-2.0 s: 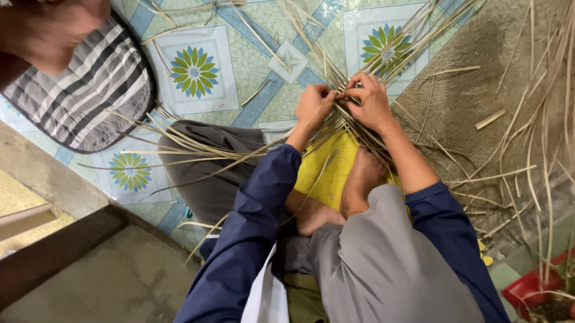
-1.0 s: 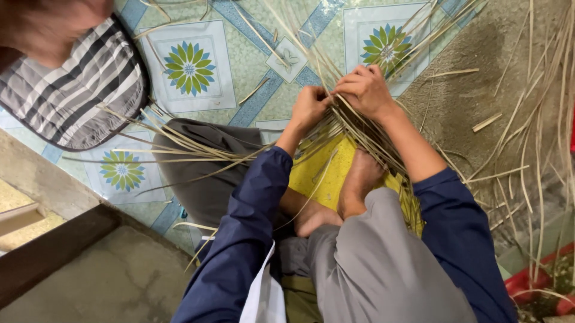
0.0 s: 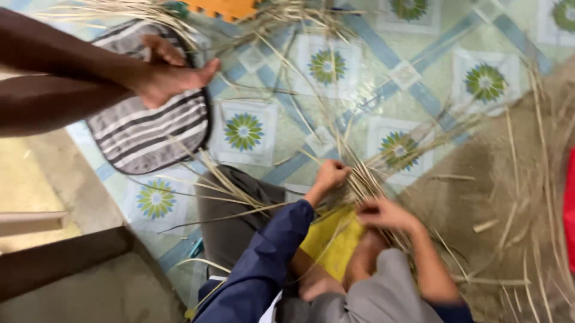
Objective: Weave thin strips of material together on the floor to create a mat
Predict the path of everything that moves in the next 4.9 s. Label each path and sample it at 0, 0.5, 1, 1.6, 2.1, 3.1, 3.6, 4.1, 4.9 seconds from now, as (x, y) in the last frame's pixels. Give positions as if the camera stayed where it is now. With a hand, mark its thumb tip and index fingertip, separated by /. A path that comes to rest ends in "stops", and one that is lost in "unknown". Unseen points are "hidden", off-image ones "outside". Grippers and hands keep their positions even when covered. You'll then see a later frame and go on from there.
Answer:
partly woven mat of tan strips: (359, 184) (356, 183) (374, 189) (356, 183) (373, 179) (363, 184) (363, 184) (357, 182) (368, 188)
left hand: (348, 170)/(344, 174) (352, 172)/(348, 171) (358, 170)/(348, 160) (349, 176)/(365, 165) (357, 153)/(364, 136) (361, 165)/(360, 166) (357, 168)/(359, 168) (354, 170)/(355, 167) (378, 191)/(387, 171)
right hand: (362, 220)/(359, 213) (445, 269)/(460, 272) (372, 187)/(407, 169) (345, 191)/(363, 174) (394, 182)/(397, 172) (368, 181)/(367, 178) (372, 173)/(376, 165) (355, 178)/(356, 181) (326, 246)/(322, 239)

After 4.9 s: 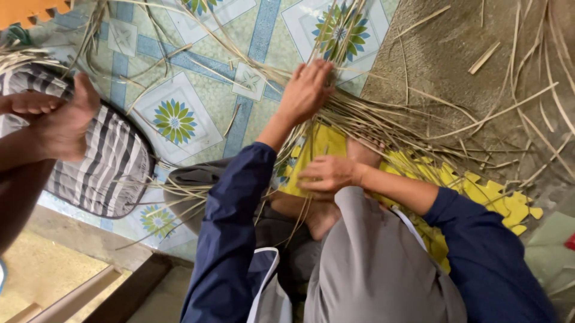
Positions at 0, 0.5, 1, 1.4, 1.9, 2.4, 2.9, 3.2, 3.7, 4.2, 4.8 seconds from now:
partly woven mat of tan strips: (316, 99) (311, 92) (311, 88) (309, 88) (304, 78) (304, 80) (303, 79) (300, 79) (300, 75) (303, 76) (307, 74)
left hand: (335, 89)/(329, 59) (328, 126)/(331, 103) (321, 117)/(298, 91) (313, 115)/(295, 90) (304, 104)/(291, 81) (290, 95)/(289, 85) (296, 97)/(290, 83) (308, 115)/(292, 108) (301, 114)/(295, 115) (309, 106)/(300, 105) (310, 90)/(294, 68)
right hand: (308, 186)/(300, 182) (343, 91)/(337, 83) (329, 84)/(325, 79) (325, 90)/(323, 80) (320, 74)/(321, 72) (307, 105)/(314, 75) (305, 101)/(311, 71) (312, 100)/(314, 72) (308, 95)/(313, 70) (320, 91)/(316, 65) (313, 91)/(320, 63)

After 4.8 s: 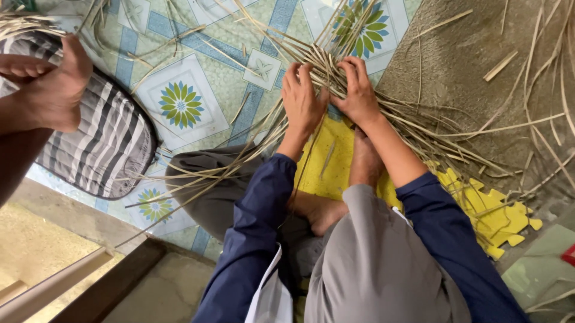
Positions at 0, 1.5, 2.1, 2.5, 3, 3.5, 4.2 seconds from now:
left hand: (323, 89)/(310, 66) (325, 102)/(303, 73) (318, 93)/(303, 75) (327, 92)/(303, 74) (257, 90)/(270, 117) (287, 104)/(272, 121) (301, 113)/(293, 111)
right hand: (327, 91)/(337, 63) (323, 94)/(335, 71) (328, 94)/(334, 73) (328, 95)/(336, 72) (342, 82)/(358, 44) (292, 115)/(290, 91) (394, 48)/(360, 82)

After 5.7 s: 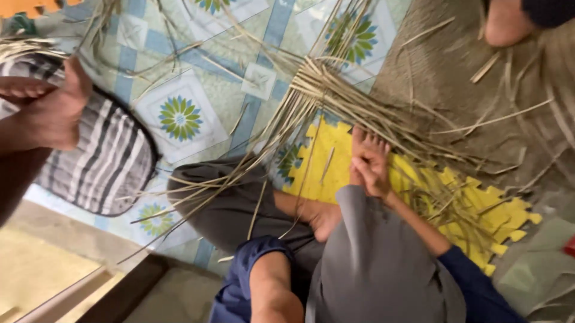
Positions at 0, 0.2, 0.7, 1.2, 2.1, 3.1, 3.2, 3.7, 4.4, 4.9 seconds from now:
single long thin tan strip: hidden hidden hidden (545, 103) (369, 139) (264, 103) (287, 93) (315, 74) (294, 69) (298, 69)
left hand: (36, 89)/(60, 66) (51, 106)/(67, 91) (72, 92)/(90, 86) (98, 105)/(91, 91) (376, 159)/(375, 143) (168, 161)/(182, 156) (231, 163)/(246, 163) (293, 138)/(296, 112) (287, 92)/(286, 93) (285, 96)/(284, 100)
right hand: (355, 161)/(352, 168) (355, 159)/(357, 163) (342, 160)/(347, 160) (538, 85)/(552, 76) (377, 150)/(370, 140) (376, 33)/(368, 31) (334, 28)/(328, 25) (324, 52)/(328, 40) (302, 51)/(300, 48) (308, 47)/(324, 28)

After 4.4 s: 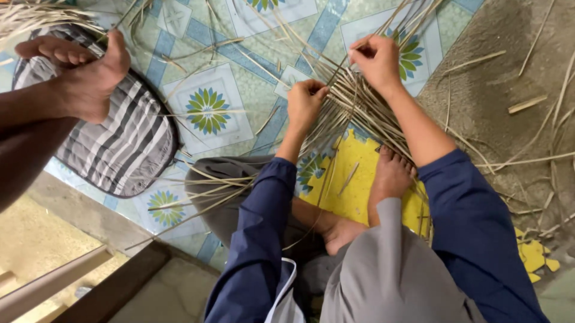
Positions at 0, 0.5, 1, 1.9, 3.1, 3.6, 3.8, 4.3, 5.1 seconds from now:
partly woven mat of tan strips: (347, 94) (347, 94) (339, 100) (340, 104) (339, 101) stops
single long thin tan strip: (339, 70) (343, 71) (334, 82) hidden hidden hidden hidden hidden hidden
left hand: (326, 91)/(323, 92) (322, 95)/(319, 98) (324, 94)/(319, 100) (317, 102)/(315, 105) (286, 106)/(279, 98) (327, 84)/(322, 88) (326, 79)/(323, 85) (325, 83)/(323, 89) (327, 88)/(329, 83)
right hand: (351, 53)/(351, 51) (358, 51)/(382, 35) (336, 79)/(341, 73) (335, 74)/(341, 71) (333, 74)/(339, 73) (336, 72)/(337, 73) stops

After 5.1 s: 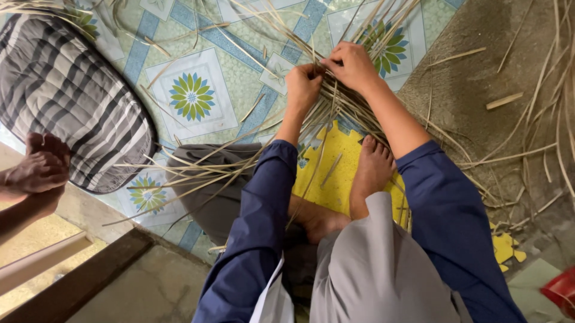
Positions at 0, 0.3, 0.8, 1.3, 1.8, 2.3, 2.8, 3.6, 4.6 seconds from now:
partly woven mat of tan strips: (331, 90) (331, 91) (333, 92) (332, 99) (335, 89) (330, 94) (331, 98) (335, 101) (333, 104)
left hand: (318, 78)/(319, 73) (319, 77)/(318, 75) (319, 73)/(317, 72) (325, 72)/(315, 67) (321, 75)/(318, 70) (323, 77)/(322, 74) (325, 82)/(324, 79) (323, 83)/(323, 83) (330, 80)/(318, 70)
right hand: (323, 62)/(326, 62) (329, 75)/(327, 65) (330, 76)/(325, 66) (334, 93)/(340, 91) (368, 74)/(363, 79) (336, 78)/(339, 76) (331, 68)/(330, 71) (329, 74)/(327, 69) (334, 95)/(336, 89)

